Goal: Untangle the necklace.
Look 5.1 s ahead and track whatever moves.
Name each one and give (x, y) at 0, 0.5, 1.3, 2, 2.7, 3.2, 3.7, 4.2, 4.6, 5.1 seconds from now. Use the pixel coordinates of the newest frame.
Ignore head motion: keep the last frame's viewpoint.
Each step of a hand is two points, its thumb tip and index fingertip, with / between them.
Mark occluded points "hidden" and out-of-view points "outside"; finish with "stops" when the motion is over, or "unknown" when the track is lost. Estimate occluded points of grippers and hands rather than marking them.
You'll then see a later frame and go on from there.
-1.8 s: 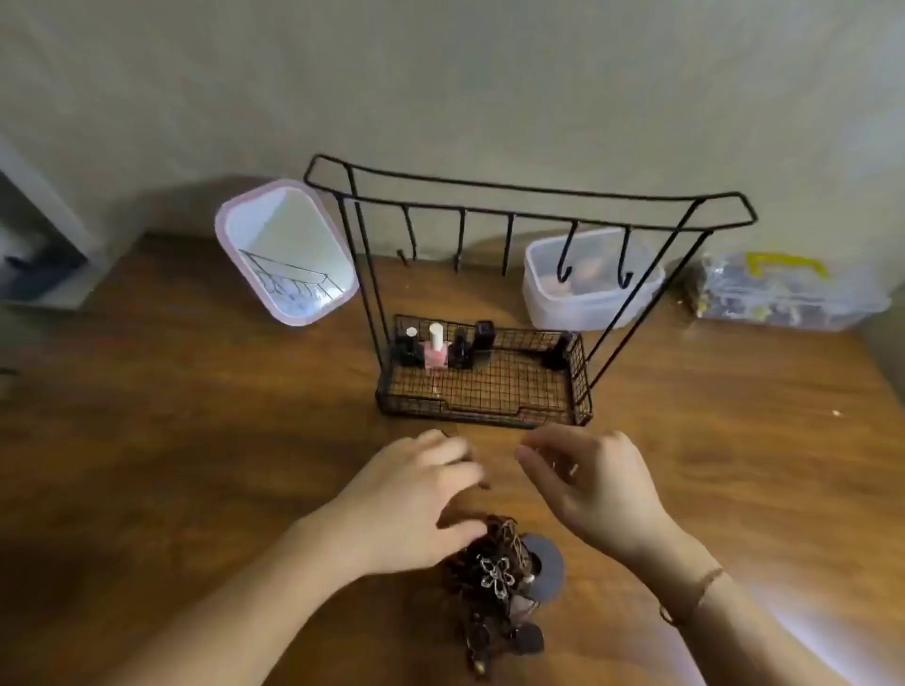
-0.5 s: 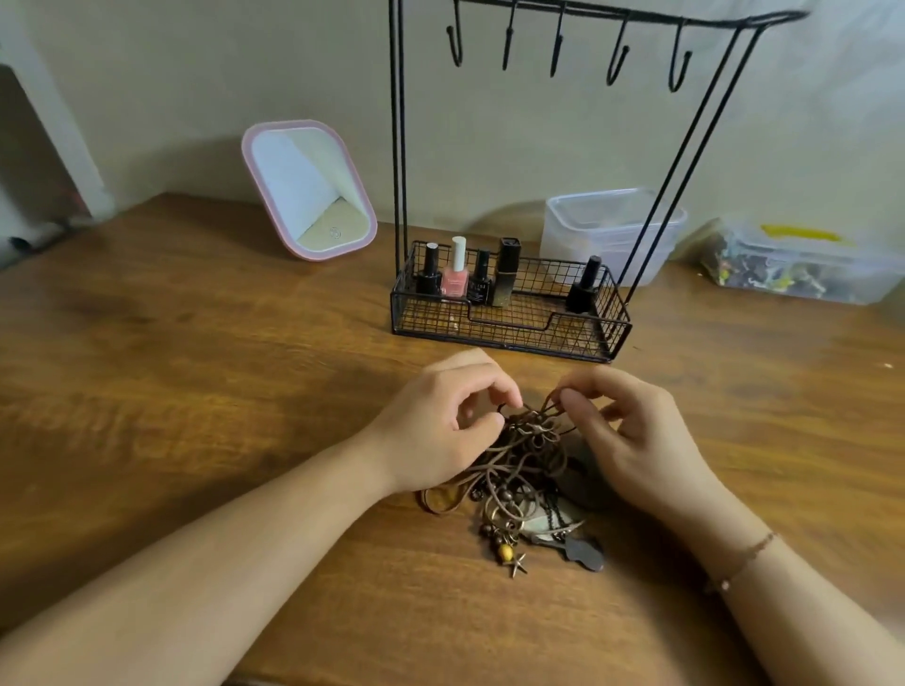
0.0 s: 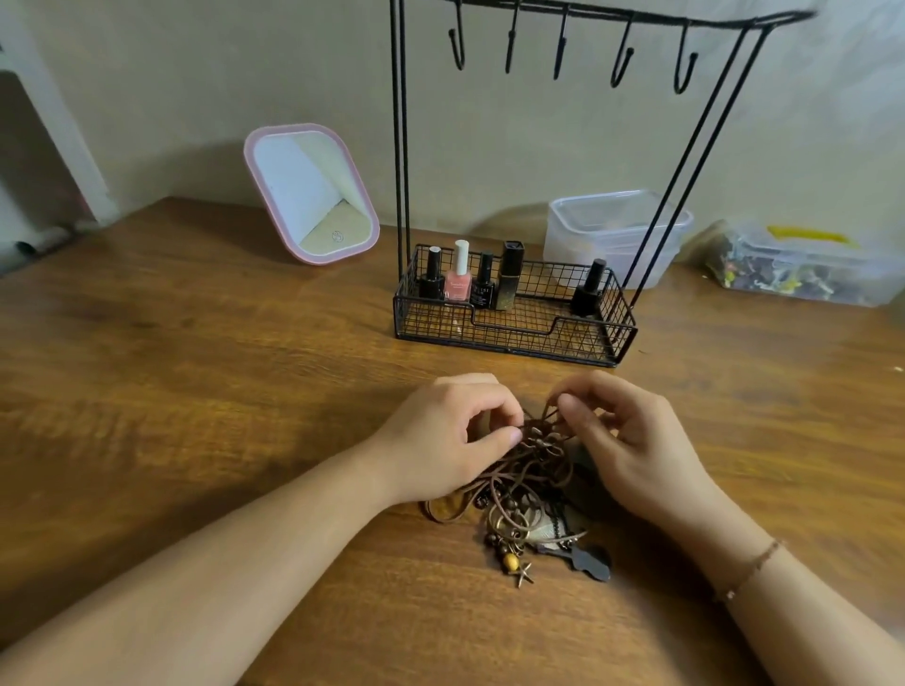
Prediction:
tangled bunch of cord necklaces: (523, 481) (520, 486) (550, 454) (499, 446) (532, 444) (461, 407) (496, 440) (493, 441) (487, 442) (490, 433)
black cord necklace with guitar pendant: (587, 562) (587, 562) (564, 504) (564, 462) (707, 408) (558, 419) (527, 431) (543, 422) (536, 411) (519, 402)
left hand: (521, 430)/(523, 432) (523, 433)/(518, 432) (480, 368)/(493, 374) (497, 386)/(496, 392) (457, 388)/(476, 398) (345, 336)/(381, 328) (508, 419)/(516, 409) (511, 409)/(517, 409) (506, 388)/(511, 384) (496, 368)/(504, 367)
right hand: (562, 401)/(549, 404) (542, 435)/(542, 429) (675, 361)/(664, 347) (518, 475)/(524, 460) (829, 299)/(819, 322) (562, 446)/(550, 383) (542, 429)/(534, 433) (525, 425)/(520, 421) (546, 402)/(541, 419) (508, 443)/(503, 429)

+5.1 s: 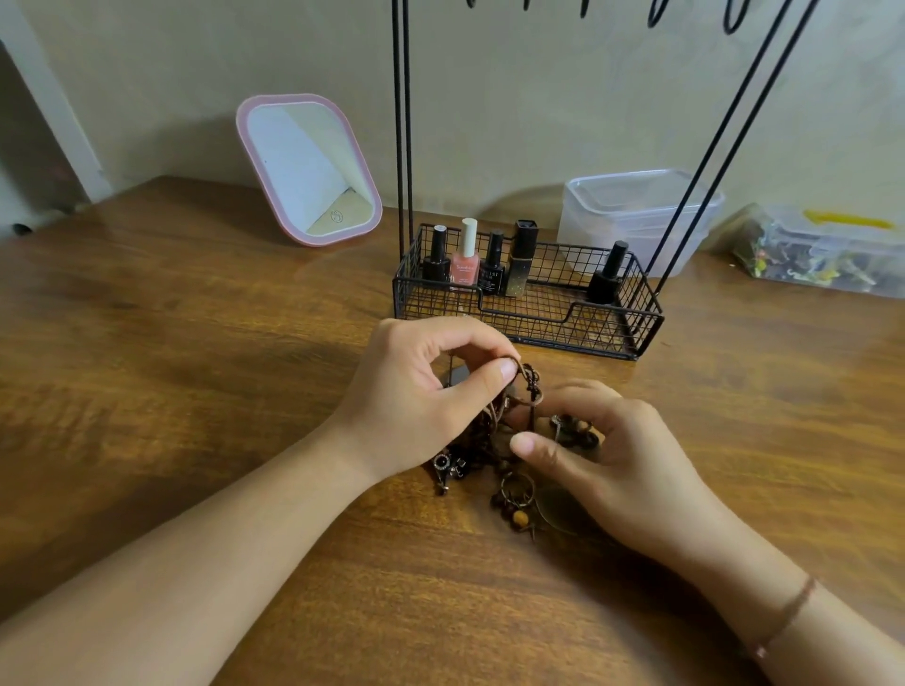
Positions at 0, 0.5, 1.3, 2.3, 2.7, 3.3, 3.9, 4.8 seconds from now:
tangled bunch of cord necklaces: (498, 431) (504, 436) (505, 453) (497, 434) (477, 425) (475, 429) (496, 478) (503, 480)
black cord necklace with guitar pendant: (532, 396) (532, 396) (533, 412) (540, 401) (522, 374) (556, 385) (525, 378) (593, 360)
left hand: (505, 356)/(515, 356) (499, 383)/(520, 374) (526, 406)/(539, 397) (513, 361)/(514, 366) (441, 294)/(445, 295) (451, 290)/(465, 338) (530, 426)/(575, 302) (542, 433)/(559, 381)
right hand: (518, 442)/(513, 426) (553, 406)/(535, 424) (536, 417)/(522, 425) (572, 423)/(569, 449) (600, 383)/(599, 411) (671, 400)/(614, 342) (513, 441)/(510, 429) (661, 359)/(639, 369)

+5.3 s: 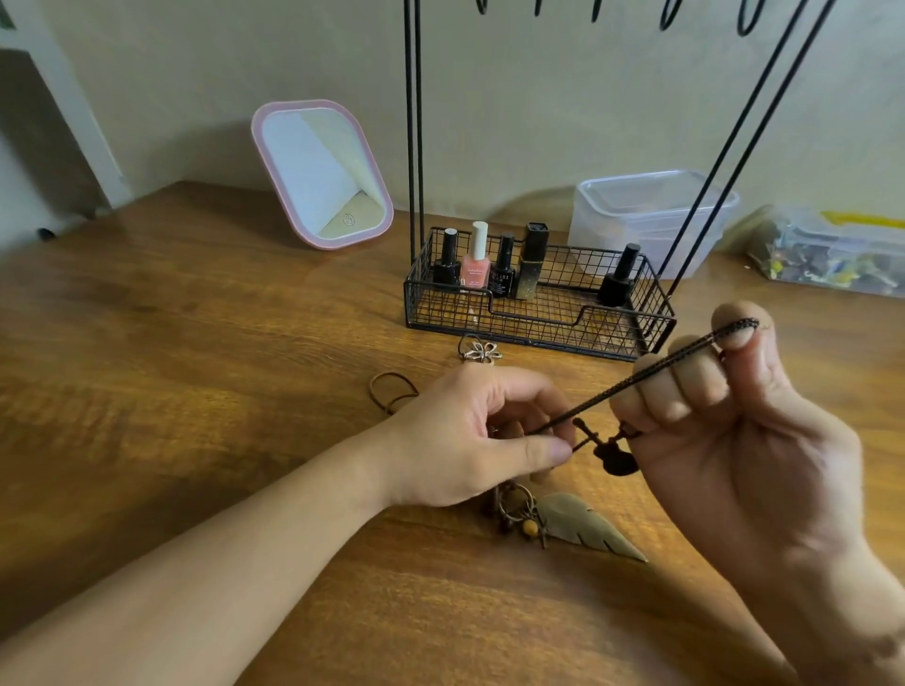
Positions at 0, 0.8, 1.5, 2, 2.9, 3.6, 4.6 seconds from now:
tangled bunch of cord necklaces: (526, 495) (531, 503) (515, 473) (494, 450) (465, 436) (436, 468) (483, 545)
black cord necklace with guitar pendant: (622, 389) (582, 405) (699, 365) (664, 422) (564, 346) (618, 360) (497, 385)
left hand: (562, 451)/(571, 445) (573, 465)/(568, 451) (533, 454)/(547, 427) (509, 408)/(526, 370) (427, 324)/(441, 321) (432, 347)/(465, 344) (443, 359)/(466, 332)
right hand: (700, 326)/(698, 321) (665, 353)/(665, 357) (857, 297)/(855, 326) (653, 374)/(657, 388) (674, 380)/(644, 372) (434, 505)/(440, 418) (533, 348)/(531, 356)

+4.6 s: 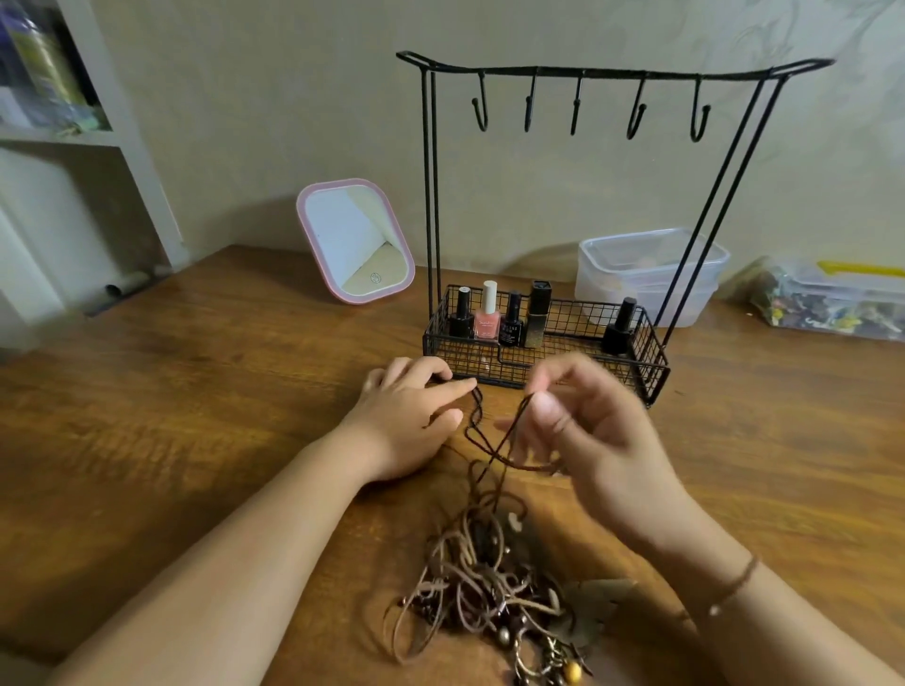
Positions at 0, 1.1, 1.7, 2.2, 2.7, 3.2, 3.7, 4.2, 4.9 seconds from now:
tangled bunch of cord necklaces: (488, 573) (517, 509) (497, 517) (473, 512) (481, 529) (476, 494) (408, 425) (410, 429) (417, 431)
left hand: (456, 404)/(477, 378) (463, 389)/(460, 419) (470, 422)/(437, 415) (452, 407)/(450, 399) (500, 502)/(482, 478) (485, 416)/(489, 417) (339, 312)/(355, 306) (343, 329)/(353, 320) (381, 301)/(393, 308)
right hand: (525, 397)/(524, 404) (677, 352)/(669, 351) (488, 467)/(490, 459) (527, 472)/(505, 452) (495, 568)/(489, 467) (515, 517)/(511, 449) (560, 440)/(600, 518) (645, 356)/(657, 473) (467, 464)/(456, 410)

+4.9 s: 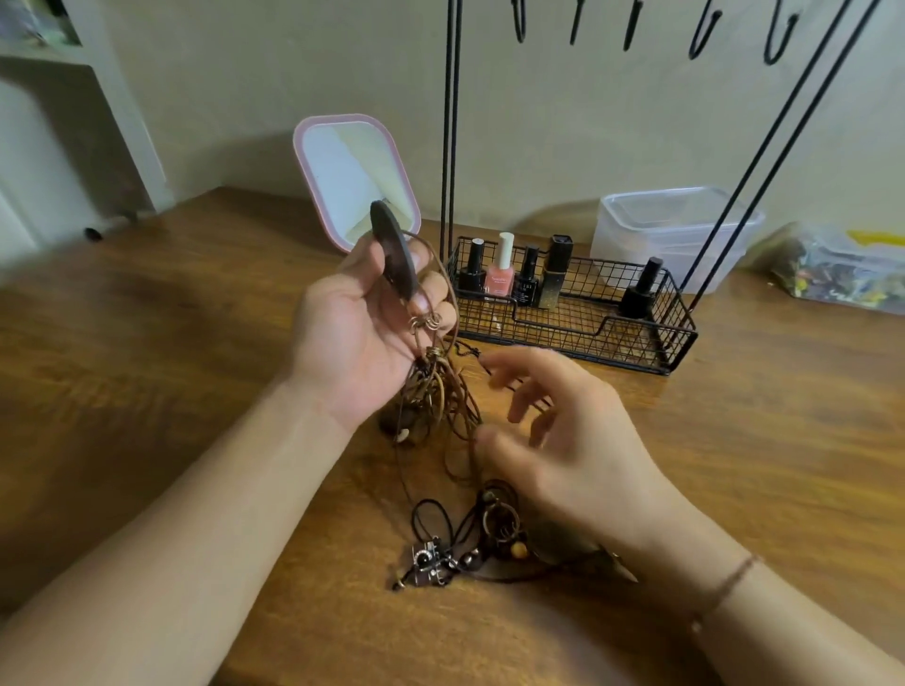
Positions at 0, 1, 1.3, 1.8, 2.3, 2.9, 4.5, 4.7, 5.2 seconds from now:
tangled bunch of cord necklaces: (427, 389) (516, 386) (527, 387) (542, 391) (548, 378) hidden hidden (380, 326) (263, 415)
left hand: (394, 241)/(410, 247) (519, 361)/(485, 306) (532, 368)/(522, 358) (531, 381)/(519, 383) (497, 326)/(497, 332) unknown
right hand: (485, 425)/(474, 367) (540, 360)/(519, 377) (565, 337)/(521, 378) (582, 339)/(556, 342) (623, 311)/(602, 318) unknown

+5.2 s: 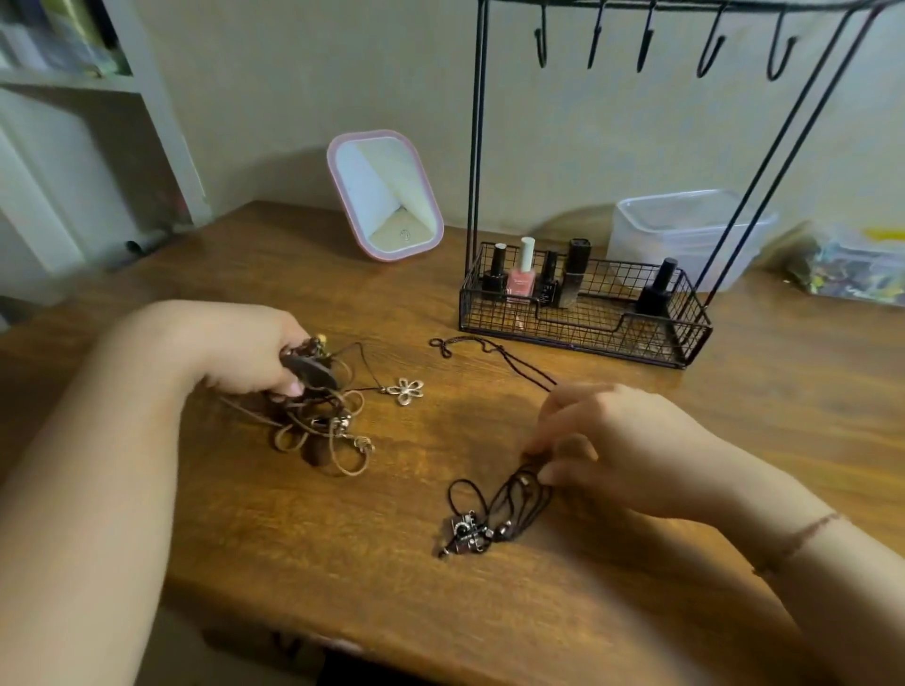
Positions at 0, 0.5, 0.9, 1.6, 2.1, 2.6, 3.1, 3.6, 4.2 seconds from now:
tangled bunch of cord necklaces: (318, 403) (369, 398) stops
black cord necklace with guitar pendant: (509, 359) (509, 359) (509, 359) (509, 359) (509, 359) (561, 379) (581, 374) (576, 372) (639, 372)
black cord necklace with camera pendant: (495, 512) (517, 470) (554, 451) (529, 312) (557, 434) (569, 438) (569, 438) (567, 425) (490, 372)
left hand: (305, 393)/(302, 396) (449, 351)/(422, 297) (502, 244)/(501, 279) (396, 110)/(409, 135) (453, 337)/(455, 345) (447, 367)/(468, 343) (438, 359)/(444, 328) (427, 350)/(438, 323) (398, 266)/(408, 257)
right hand: (531, 467)/(511, 452) (551, 346)/(554, 355) (611, 329)/(618, 355) (639, 375)/(613, 359) (703, 506)/(681, 483) (651, 420)/(608, 406) (686, 471)/(709, 406) (696, 446)/(710, 380) (534, 440)/(514, 391)

